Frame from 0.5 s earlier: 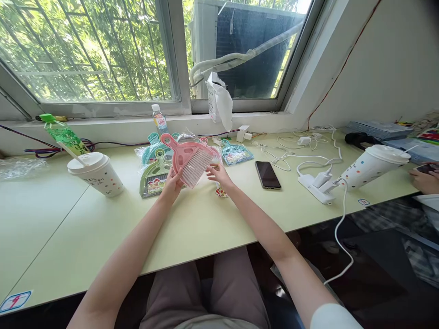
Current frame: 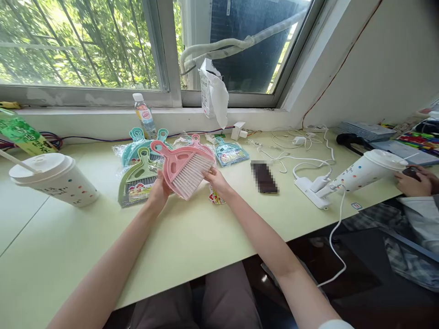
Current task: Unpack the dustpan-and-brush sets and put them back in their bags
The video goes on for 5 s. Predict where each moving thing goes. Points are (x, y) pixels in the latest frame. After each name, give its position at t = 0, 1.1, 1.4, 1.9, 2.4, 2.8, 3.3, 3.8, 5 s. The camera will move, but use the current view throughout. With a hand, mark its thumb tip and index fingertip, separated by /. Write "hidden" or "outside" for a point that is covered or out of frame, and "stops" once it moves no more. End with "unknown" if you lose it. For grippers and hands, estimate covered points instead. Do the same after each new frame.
pink dustpan: (184, 169) (194, 160) (195, 161) (194, 161) (195, 162) (189, 171) (195, 169) (203, 158) (191, 182)
pink brush with white bristles: (184, 167) (193, 158) (195, 160) (193, 160) (194, 161) (190, 170) (195, 168) (202, 157) (191, 180)
clear plastic bag: (187, 172) (195, 167) (195, 167) (194, 165) (193, 164) (180, 163) (148, 154) (136, 155) (109, 156)
left hand: (160, 168)/(173, 168) (187, 185)/(189, 191) (186, 184)/(186, 193) (181, 179)/(179, 189) (182, 179)/(185, 189) (169, 170)/(176, 175) (140, 165)/(151, 160) (142, 166)/(150, 159) (179, 176)/(184, 173)
right hand: (201, 171)/(202, 167) (208, 165)/(210, 163) (208, 165)/(210, 163) (209, 165)/(210, 163) (209, 166)/(209, 164) (204, 171)/(203, 168) (212, 168)/(211, 163) (218, 163)/(218, 159) (215, 167)/(214, 160)

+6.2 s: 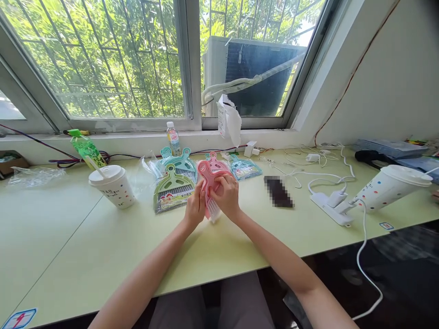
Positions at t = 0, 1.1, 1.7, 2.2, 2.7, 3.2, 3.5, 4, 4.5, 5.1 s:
pink dustpan: (207, 186) (211, 200) (214, 197) (222, 208) (221, 209) (221, 205) (222, 194) (210, 182) (206, 181) (206, 182)
pink brush with white bristles: (211, 188) (222, 197) (215, 193) (221, 204) (220, 205) (221, 202) (221, 192) (209, 180) (205, 179) (205, 181)
colorful paper label: (240, 202) (240, 202) (240, 202) (240, 202) (240, 202) (240, 202) (240, 202) (240, 202) (241, 206) (220, 194)
left hand: (206, 191)/(205, 180) (207, 187)/(208, 181) (208, 195)/(208, 184) (215, 194)/(215, 191) (215, 194)/(213, 196) (215, 199)/(218, 193) (212, 194)/(212, 188) (200, 184)/(200, 181) (197, 184)/(195, 181) (207, 192)/(199, 180)
right hand: (212, 187)/(213, 184) (221, 185)/(224, 186) (217, 182)/(218, 175) (215, 187)/(214, 186) (215, 188)/(215, 189) (219, 181)/(218, 184) (230, 185)/(230, 185) (228, 195)/(227, 190) (230, 199)/(230, 195) (221, 180)/(226, 182)

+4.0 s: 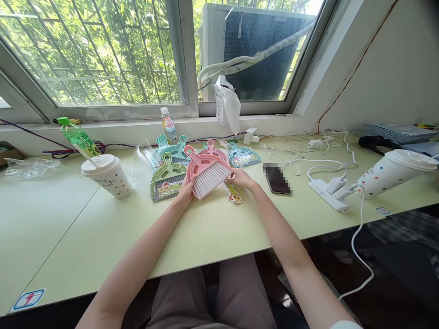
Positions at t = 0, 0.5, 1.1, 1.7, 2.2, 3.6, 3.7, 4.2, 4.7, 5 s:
pink dustpan: (206, 171) (202, 170) (202, 171) (197, 168) (202, 169) stops
pink brush with white bristles: (206, 169) (202, 168) (202, 169) (197, 167) (201, 167) stops
colorful paper label: (234, 193) (234, 193) (211, 182) (207, 173) (211, 175) (208, 177) (209, 177) (208, 174) stops
left hand: (196, 172)/(196, 170) (193, 173)/(191, 170) (204, 181)/(195, 169) (198, 178)/(191, 169) (202, 180)/(194, 167) (203, 181)/(195, 170) (203, 181)/(195, 170) (201, 178)/(192, 165) (203, 178)/(195, 166) (190, 167)/(182, 158)
right hand: (225, 183)/(224, 178) (227, 187)/(227, 183) (218, 168)/(223, 170) (217, 171)/(217, 172) (219, 169)/(223, 172) (215, 172)/(218, 177) (215, 172)/(218, 175) (213, 173)/(222, 165) (211, 174)/(214, 170) (213, 173)/(216, 170)

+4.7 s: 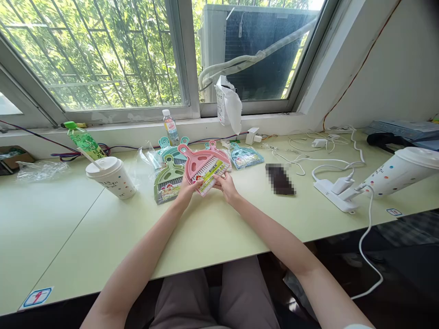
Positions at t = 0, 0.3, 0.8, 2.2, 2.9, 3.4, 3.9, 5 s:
colorful paper label: (211, 175) (212, 173) (211, 174) (219, 172) (219, 170) (211, 175) (213, 170) (216, 172)
clear plastic bag: (148, 157) (148, 157) (153, 160) (171, 161) (177, 160) (186, 156) (194, 155) (199, 160)
left hand: (204, 179)/(196, 167) (191, 168)/(184, 159) (155, 173)/(161, 168) (171, 170)/(171, 169) (182, 172)/(186, 172) (191, 172)/(184, 167) (191, 169)/(188, 163) (199, 177)/(197, 170)
right hand: (213, 174)/(216, 171) (214, 174)/(218, 170) (213, 174)/(217, 170) (221, 172)/(223, 166) (221, 170)/(224, 166) (214, 175)/(217, 169) (216, 172)/(219, 168) (219, 172)/(221, 165)

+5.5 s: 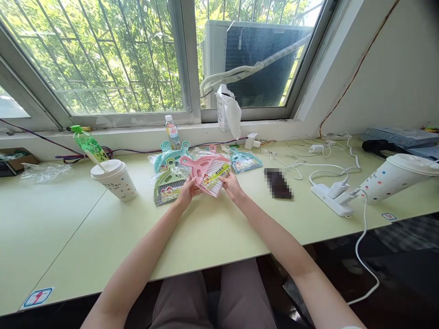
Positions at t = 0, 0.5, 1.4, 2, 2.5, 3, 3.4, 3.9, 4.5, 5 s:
pink dustpan: (209, 172) (208, 173) (209, 173) (214, 171) (211, 171) (216, 169) (205, 177) (207, 177) (201, 182) (199, 184)
pink brush with white bristles: (208, 171) (207, 171) (208, 171) (213, 170) (210, 170) (215, 168) (204, 175) (206, 175) (200, 180) (199, 182)
colorful paper label: (217, 175) (217, 178) (218, 179) (220, 173) (217, 174) (222, 172) (211, 182) (213, 182) (209, 185) (207, 187)
clear plastic bag: (202, 164) (202, 166) (205, 166) (205, 166) (204, 165) (210, 164) (203, 174) (205, 175) (200, 180) (198, 182)
left hand: (199, 178)/(200, 174) (203, 178)/(201, 174) (207, 185)/(198, 175) (210, 184)/(185, 168) (203, 178)/(178, 172) (202, 180)/(202, 175) (203, 185)/(204, 176) (205, 189)/(212, 185) (202, 187)/(207, 178) (201, 186)/(203, 173)
right hand: (218, 177)/(222, 169) (220, 178)/(223, 168) (219, 176)/(221, 170) (223, 172)/(226, 167) (222, 172)/(225, 167) (225, 171)/(227, 167) (213, 178)/(215, 172) (215, 178)/(218, 173) (209, 180)/(211, 175) (207, 183)/(209, 175)

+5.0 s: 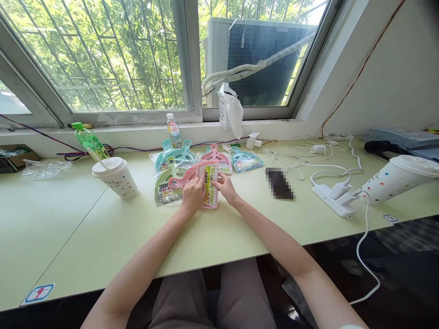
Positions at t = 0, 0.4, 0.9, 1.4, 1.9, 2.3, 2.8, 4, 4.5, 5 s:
pink dustpan: (200, 183) (201, 182) (211, 168) (217, 163) (214, 166) (211, 167) (213, 165) (186, 189) (183, 193) (205, 173)
pink brush with white bristles: (200, 181) (201, 181) (210, 166) (216, 161) (213, 164) (210, 165) (212, 164) (186, 187) (183, 191) (204, 171)
colorful paper label: (208, 186) (208, 185) (218, 172) (222, 168) (220, 171) (217, 172) (219, 172) (200, 189) (198, 194) (212, 178)
clear plastic bag: (199, 181) (199, 181) (210, 165) (217, 163) (216, 167) (212, 169) (214, 167) (190, 193) (188, 196) (207, 176)
left hand: (202, 185)/(204, 172) (203, 185)/(205, 172) (207, 186)/(209, 176) (195, 172)/(185, 166) (219, 188)/(219, 179) (209, 179)/(202, 169) (210, 179)/(211, 173) unknown
right hand: (209, 181)/(210, 174) (208, 182)/(209, 174) (221, 172)/(222, 169) (227, 170)/(228, 166) (224, 172)/(225, 167) (222, 173)/(223, 169) (223, 173)/(225, 169) (205, 186)/(203, 182) (202, 190)/(199, 185) (218, 175)/(219, 172)

